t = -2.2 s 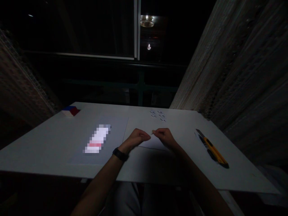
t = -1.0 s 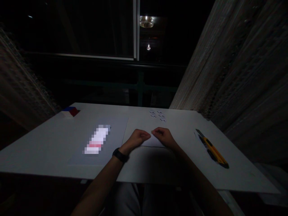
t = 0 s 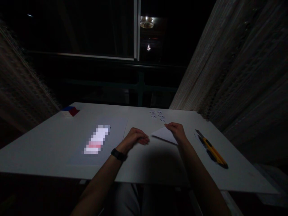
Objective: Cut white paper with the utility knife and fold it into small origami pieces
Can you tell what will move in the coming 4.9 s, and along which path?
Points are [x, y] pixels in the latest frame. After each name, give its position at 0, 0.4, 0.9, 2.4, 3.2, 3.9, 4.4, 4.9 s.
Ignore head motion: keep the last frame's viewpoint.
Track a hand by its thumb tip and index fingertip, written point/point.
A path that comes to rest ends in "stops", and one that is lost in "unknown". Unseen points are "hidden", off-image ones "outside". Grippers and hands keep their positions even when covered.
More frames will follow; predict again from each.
folded white paper triangle: [165, 135] [154, 143] [151, 136] [148, 138] stops
left hand: [148, 136]/[148, 138] [154, 138]/[150, 141] [151, 132]/[148, 134] [149, 131]/[148, 129] [151, 133]/[149, 131] [151, 133]/[150, 132] [150, 132]/[149, 132] [149, 130]/[148, 133]
right hand: [164, 126]/[166, 129] [152, 132]/[154, 136] [155, 132]/[156, 134] [154, 133]/[155, 131] [154, 133]/[154, 131] [155, 133]/[154, 133] stops

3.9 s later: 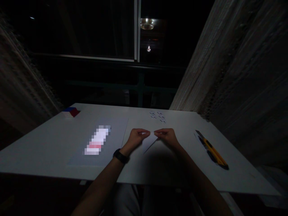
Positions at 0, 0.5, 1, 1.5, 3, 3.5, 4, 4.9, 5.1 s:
folded white paper triangle: [150, 140] [150, 140] [150, 138] [148, 139] [150, 147] [146, 135] [146, 135] [146, 134] [144, 132]
left hand: [151, 134]/[150, 133] [150, 133]/[149, 133] [149, 131]/[148, 133] [149, 131]/[145, 136] [153, 139]/[150, 142] [144, 127]/[143, 130] [146, 127]/[145, 130] [145, 127]/[144, 129] [142, 124]/[141, 127]
right hand: [155, 134]/[154, 133] [155, 134]/[155, 133] [156, 132]/[155, 131] [155, 133]/[155, 132] [153, 135]/[155, 136] [150, 139]/[149, 139] [149, 139]/[150, 141] [149, 138]/[151, 141] [153, 140]/[149, 132]

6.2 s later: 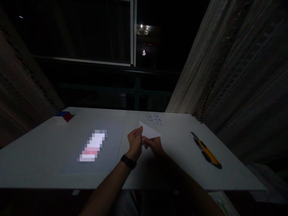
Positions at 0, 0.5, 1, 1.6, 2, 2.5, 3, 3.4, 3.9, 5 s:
folded white paper triangle: [148, 132] [151, 132] [152, 131] [154, 130] [154, 129] [160, 145] [157, 145] [158, 147] [158, 149] [153, 143]
left hand: [143, 127]/[144, 131] [148, 131]/[147, 137] [148, 129]/[147, 136] [153, 133]/[149, 137] [152, 133]/[149, 137] [157, 143]/[155, 147] [155, 137]/[156, 135] [157, 140]/[157, 139] [158, 143]/[158, 142] [153, 135]/[152, 136]
right hand: [143, 137]/[144, 140] [146, 137]/[146, 138] [149, 136]/[150, 140] [153, 134]/[156, 141] [165, 129]/[168, 132] [157, 139]/[157, 125] [157, 136]/[159, 133] [159, 138]/[161, 137] [163, 141]/[164, 137] [157, 140]/[159, 142]

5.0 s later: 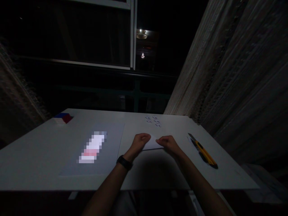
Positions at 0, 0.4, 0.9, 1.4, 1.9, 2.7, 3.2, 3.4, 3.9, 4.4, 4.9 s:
folded white paper triangle: [152, 144] [155, 150] [154, 151] [155, 151] [155, 150] [161, 148] [154, 151] [152, 150] [150, 143] [149, 145] [146, 158]
left hand: [152, 137]/[151, 138] [155, 142]/[152, 146] [155, 144]/[153, 148] [155, 145]/[152, 149] [155, 145]/[153, 147] [156, 141]/[156, 143] [156, 141]/[153, 146] [153, 138]/[151, 144] [148, 133]/[147, 137] [146, 140]/[145, 142] [146, 159]/[149, 149]
right hand: [156, 141]/[157, 144] [154, 140]/[154, 141] [155, 141]/[154, 144] [160, 138]/[157, 142] [156, 139]/[157, 143] [163, 137]/[166, 142] [156, 145]/[159, 148] [157, 146]/[159, 149] [163, 142]/[163, 140] [160, 137]/[160, 134] [154, 169]/[144, 163]

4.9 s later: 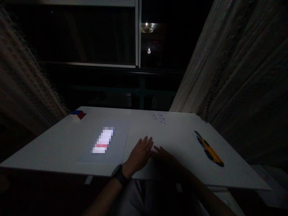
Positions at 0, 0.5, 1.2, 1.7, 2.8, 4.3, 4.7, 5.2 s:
folded white paper triangle: [150, 152] hidden hidden [153, 142] stops
yellow and black utility knife: [210, 149] [210, 149] [210, 149] [210, 149] hidden [168, 155] [168, 158] [165, 153]
left hand: [150, 153]/[154, 144] [150, 150]/[151, 140] [152, 149]/[151, 139] [155, 152]/[151, 139] [152, 149]/[151, 139] [154, 165]/[160, 156] [155, 165]/[161, 156] [155, 164]/[157, 153]
right hand: [158, 163]/[149, 157] [158, 175]/[152, 163] [158, 185]/[153, 171] [200, 151]/[196, 145] unknown

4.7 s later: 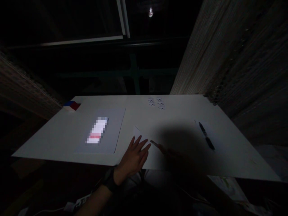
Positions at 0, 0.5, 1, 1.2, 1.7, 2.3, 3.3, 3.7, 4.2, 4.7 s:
yellow and black utility knife: [162, 148] [157, 144] [150, 140] [150, 140] [150, 140] [151, 140] [139, 146] [146, 147] [151, 149] [152, 149]
left hand: [147, 155]/[153, 146] [147, 154]/[150, 142] [145, 152]/[146, 141] [144, 151]/[146, 141] [144, 151]/[146, 140] [142, 147]/[143, 138] stops
right hand: [173, 162]/[159, 146] [167, 156]/[155, 141] [161, 151]/[150, 139] [161, 151]/[150, 139] [161, 152]/[150, 139] [158, 149]/[150, 139] [160, 151]/[149, 140] [162, 149]/[150, 139] stops

